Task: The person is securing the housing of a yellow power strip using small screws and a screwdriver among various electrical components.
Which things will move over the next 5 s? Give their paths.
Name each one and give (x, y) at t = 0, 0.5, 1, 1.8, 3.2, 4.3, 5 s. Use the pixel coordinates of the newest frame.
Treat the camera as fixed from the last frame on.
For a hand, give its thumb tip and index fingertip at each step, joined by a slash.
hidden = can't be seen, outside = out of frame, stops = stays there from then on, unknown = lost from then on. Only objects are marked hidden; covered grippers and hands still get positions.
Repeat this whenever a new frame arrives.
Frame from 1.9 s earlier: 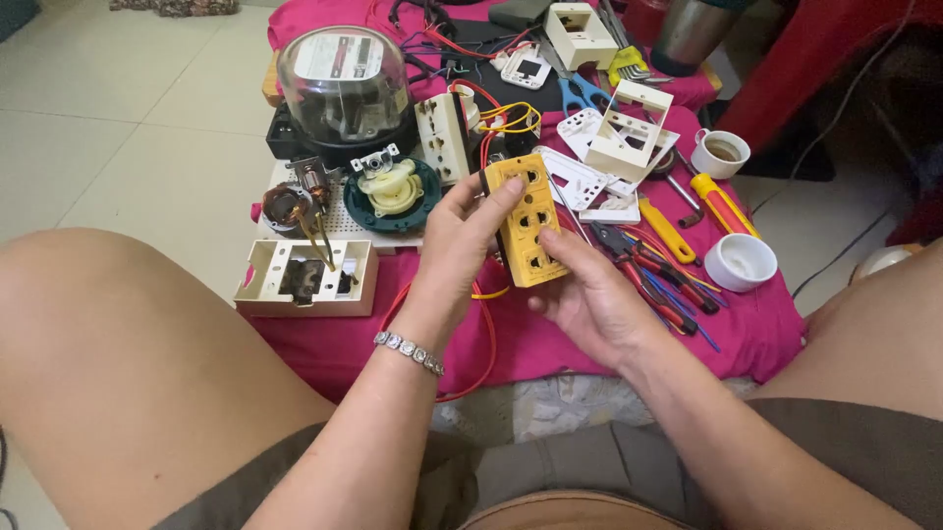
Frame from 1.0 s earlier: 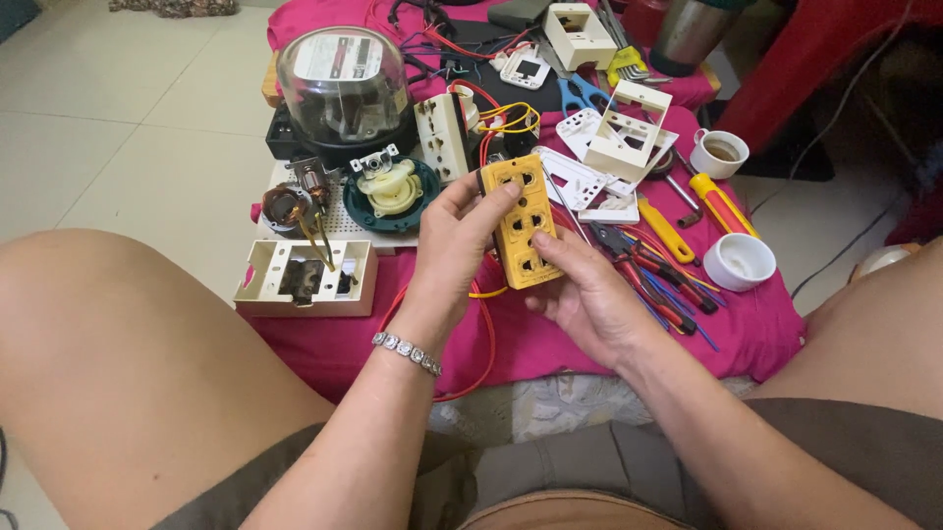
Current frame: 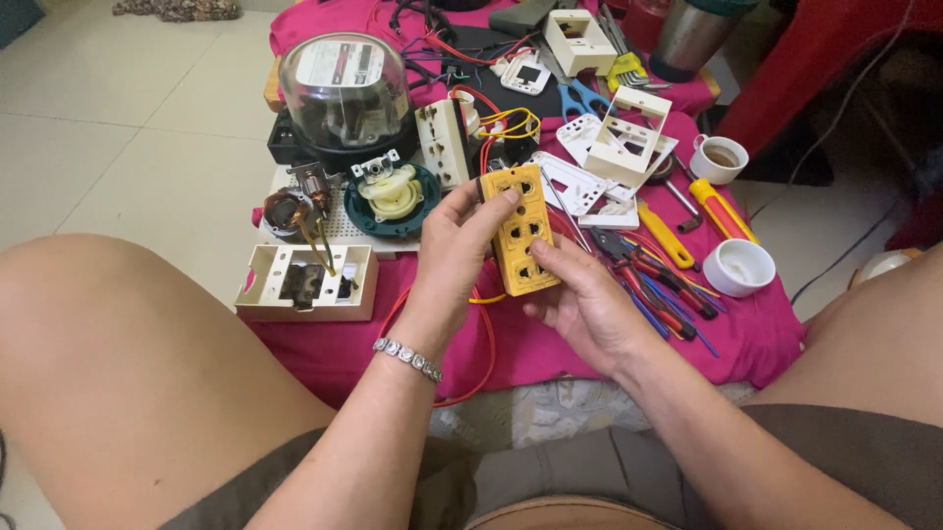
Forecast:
yellow power strip: (520, 230) (522, 230) (526, 238) (526, 234) (507, 222) (529, 204) (469, 189)
left hand: (516, 196)/(502, 182) (515, 196)/(501, 182) (527, 203)/(507, 188) (544, 216)/(521, 199) (523, 200)/(497, 191) (544, 217)/(518, 201) (477, 193)/(458, 189)
right hand: (535, 241)/(520, 230) (537, 240)/(522, 229) (544, 231)/(523, 236) (544, 231)/(523, 232) (519, 251)/(516, 236) (537, 237)/(535, 228) (555, 244)/(555, 238)

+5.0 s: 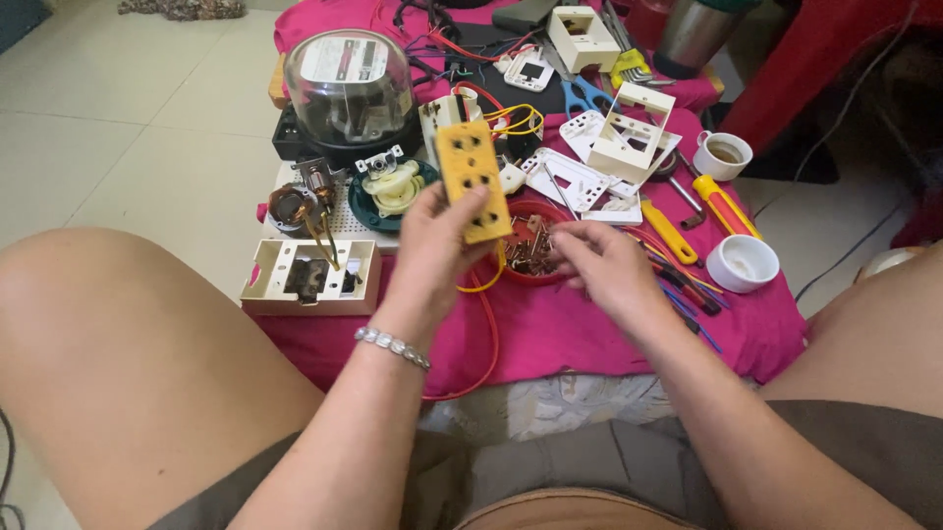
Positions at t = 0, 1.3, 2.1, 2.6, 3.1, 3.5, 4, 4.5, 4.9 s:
yellow power strip: (474, 183) (463, 222) (470, 225) (471, 226) (468, 221) (468, 218) (470, 217) (469, 216) (480, 222)
small silver screw: hidden hidden hidden hidden hidden hidden hidden (519, 237) (549, 202)
left hand: (483, 186)/(464, 182) (475, 221)/(449, 223) (481, 224)/(455, 227) (481, 227)/(456, 228) (481, 221)/(454, 223) (478, 217)/(455, 220) (485, 217)/(459, 219) (483, 216)/(457, 218) (494, 223)/(470, 221)
right hand: (560, 238)/(560, 233) (596, 269)/(578, 262) (596, 260)/(579, 251) (593, 261)/(578, 252) (570, 245)/(555, 234) (528, 233)/(520, 228) (528, 237)/(518, 230) (528, 241)/(530, 235) (557, 196)/(552, 209)

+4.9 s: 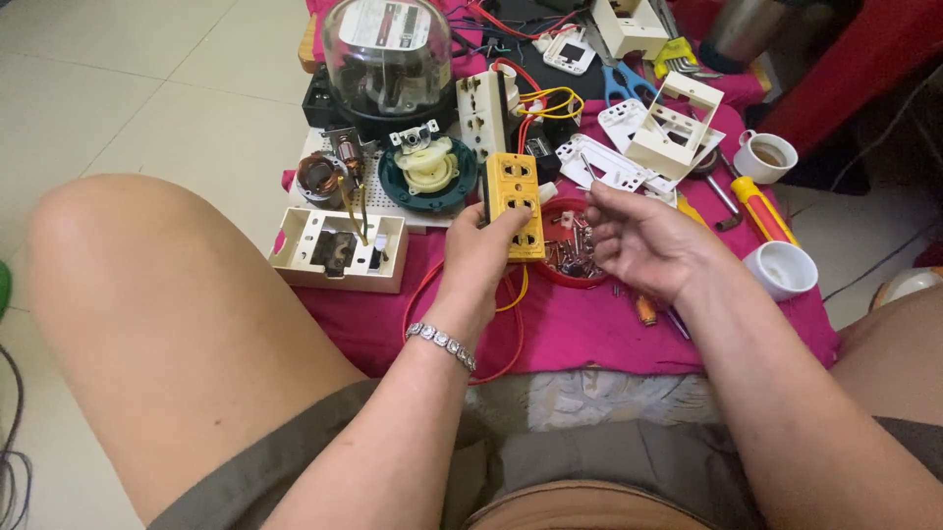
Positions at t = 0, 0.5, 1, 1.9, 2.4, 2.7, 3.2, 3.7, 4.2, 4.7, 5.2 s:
yellow power strip: (514, 208) (531, 212) (539, 215) (538, 216) (539, 215) (541, 218) (543, 219) (542, 220) (542, 221) (540, 214) (518, 202)
small silver screw: (586, 193) (554, 194) (551, 202) (553, 205) hidden hidden hidden hidden hidden (553, 197) (517, 179)
left hand: (531, 210)/(501, 207) (552, 220)/(523, 210) (556, 231)/(530, 207) (552, 236)/(529, 208) (552, 237)/(527, 210) (550, 240)/(527, 212) (551, 246)/(532, 217) (548, 245)/(531, 218) (549, 247)/(533, 217) (556, 225)/(530, 208) (525, 196)/(494, 196)
right hand: (597, 187)/(589, 200) (558, 196)/(560, 203) (558, 203)/(562, 207) (559, 215)/(562, 219) (561, 203)/(568, 205) (569, 201)/(571, 218) (567, 205)/(578, 238) (566, 213)/(571, 232) (568, 218)/(566, 235) (578, 196)/(573, 232) (600, 202)/(586, 234)

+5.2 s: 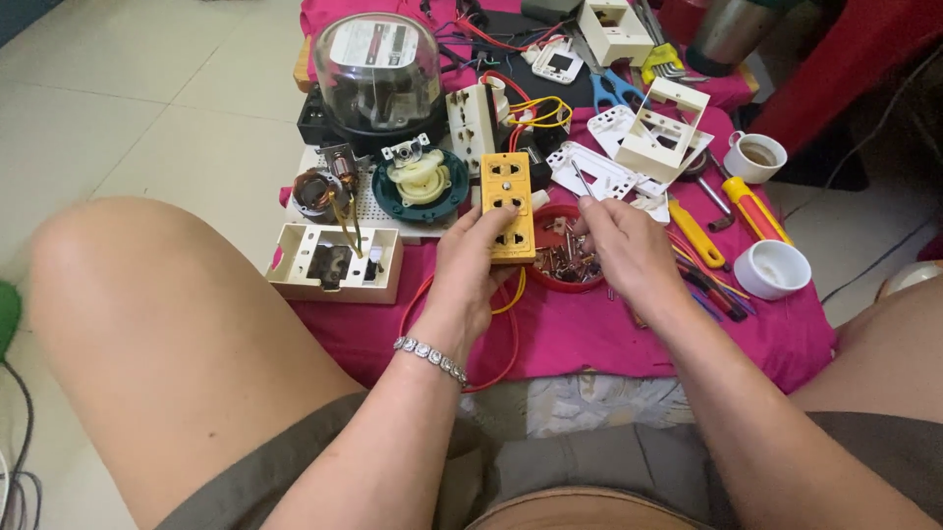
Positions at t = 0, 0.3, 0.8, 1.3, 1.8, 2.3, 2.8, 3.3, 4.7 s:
yellow power strip: (508, 208) (513, 208) (533, 210) (535, 212) (532, 218) (531, 221) (533, 227) (534, 225) (527, 219)
small silver screw: (507, 185) (518, 188) (552, 204) (555, 207) (544, 209) (550, 211) (536, 203) (542, 206) (548, 210)
left hand: (513, 202)/(486, 203) (527, 211)/(493, 199) (545, 234)/(511, 192) (546, 239)/(523, 189) (546, 237)/(519, 204) (548, 237)/(517, 206) (536, 223)/(518, 221) (544, 225)/(516, 216) (541, 235)/(512, 202)
right hand: (590, 205)/(579, 236) (584, 211)/(577, 224) (567, 205)/(557, 217) (561, 213)/(562, 223) (549, 219)/(557, 211) (558, 225)/(561, 199) (547, 223)/(558, 192) (552, 220)/(557, 200) (553, 221)/(557, 205)

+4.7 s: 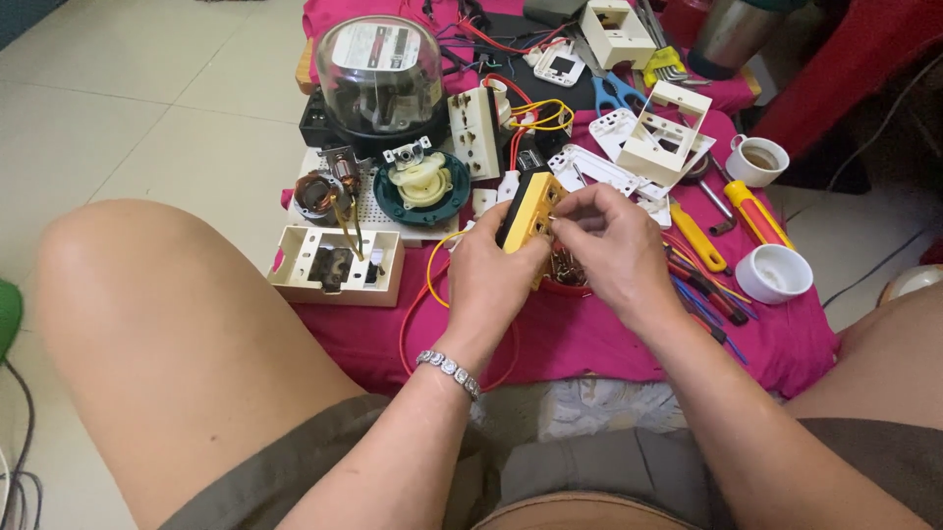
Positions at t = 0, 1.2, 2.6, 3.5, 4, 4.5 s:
yellow power strip: (530, 225) (480, 211) (499, 228) stops
left hand: (545, 242)/(516, 208) (491, 205)/(453, 205) (511, 222)/(474, 220) (515, 227)/(477, 223) stops
right hand: (556, 228)/(560, 211) (640, 259)/(631, 246) (634, 253)/(601, 263) (621, 267)/(587, 275) (628, 261)/(594, 267) (634, 255)/(601, 262)

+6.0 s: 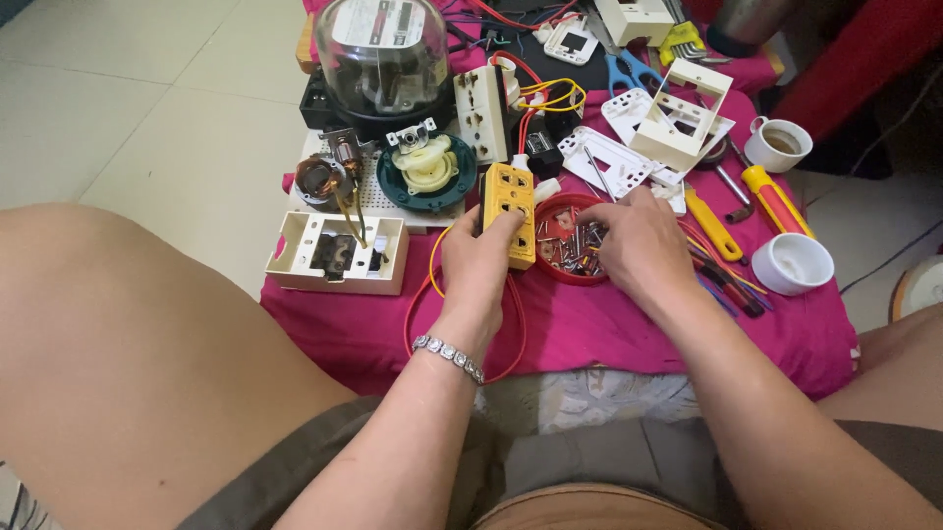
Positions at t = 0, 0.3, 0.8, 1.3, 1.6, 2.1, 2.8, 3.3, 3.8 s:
yellow power strip: (508, 215) (511, 212) (509, 212) (507, 211) (508, 210) (508, 212) (527, 211) (532, 213) (526, 208)
small silver screw: hidden hidden hidden hidden hidden hidden (551, 182) (544, 196) (530, 187)
left hand: (525, 210)/(489, 205) (528, 208)/(491, 204) (524, 208)/(488, 203) (523, 208)/(486, 204) (520, 208)/(486, 204) (525, 207)/(489, 203) (543, 218)/(509, 196) (545, 220)/(510, 193) (539, 208)/(510, 193)
right hand: (620, 228)/(581, 221) (635, 221)/(598, 215) (612, 218)/(575, 216) (566, 216)/(564, 210) (573, 207)/(565, 205) (561, 218)/(554, 214) (557, 190)/(557, 175) (548, 206)/(546, 192) (563, 185)/(574, 175)

